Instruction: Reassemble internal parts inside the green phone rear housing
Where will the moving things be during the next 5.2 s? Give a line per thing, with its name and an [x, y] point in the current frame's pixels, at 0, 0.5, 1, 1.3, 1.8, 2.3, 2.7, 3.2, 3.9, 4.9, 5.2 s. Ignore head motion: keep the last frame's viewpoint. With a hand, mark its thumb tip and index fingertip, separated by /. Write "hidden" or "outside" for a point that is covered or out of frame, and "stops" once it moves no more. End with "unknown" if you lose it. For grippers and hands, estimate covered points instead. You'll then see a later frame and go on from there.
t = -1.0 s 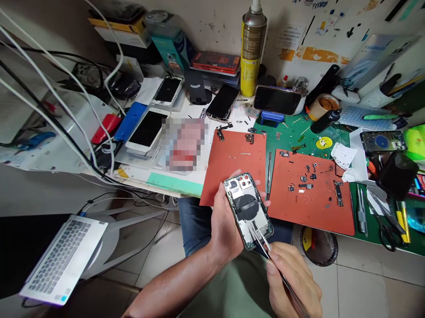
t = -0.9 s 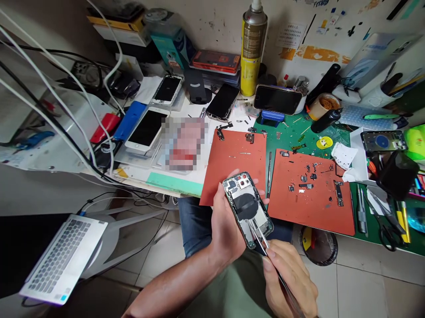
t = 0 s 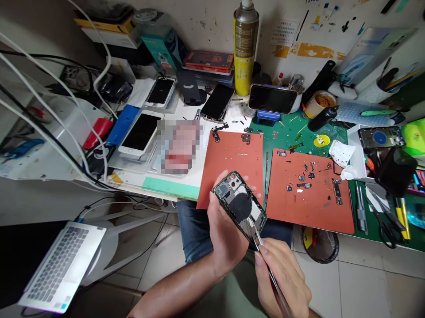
green phone rear housing: [240, 204] [236, 206] [237, 205] [237, 205] [238, 207] [239, 208] [239, 208] [238, 208] [239, 209] [216, 206] [223, 216]
metal tweezers: [263, 254] [255, 256] [257, 253] [258, 249] [257, 243] [258, 240] [259, 239] [265, 239] [266, 239] [345, 231] [375, 211]
left hand: [212, 187]/[227, 172] [205, 212]/[215, 188] [201, 208]/[212, 189] [201, 213]/[208, 190] [198, 215]/[210, 192] [197, 216]/[210, 192] [195, 216]/[208, 193] [195, 213]/[202, 189] [193, 213]/[206, 191] [190, 191]/[207, 177] [197, 195]/[213, 182]
right hand: [260, 252]/[258, 253] [250, 255]/[252, 248] [252, 250]/[252, 246] [254, 252]/[254, 245] [253, 246]/[252, 241] [255, 245]/[253, 239] [257, 245]/[255, 239] [262, 243]/[259, 235] [266, 241]/[260, 238] [333, 243]/[337, 218] [385, 220]/[373, 216]

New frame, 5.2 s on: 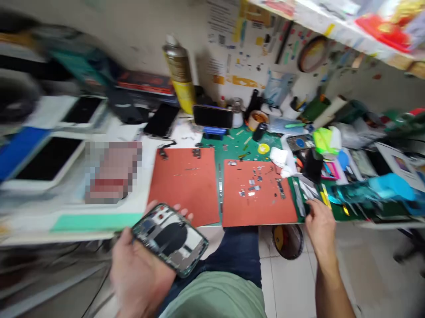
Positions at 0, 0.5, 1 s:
green phone rear housing: [170, 238] [148, 289] outside
left hand: [134, 222]/[159, 203] [88, 289]/[122, 249] outside
right hand: [312, 205]/[306, 204] [225, 267]/[200, 279] unknown

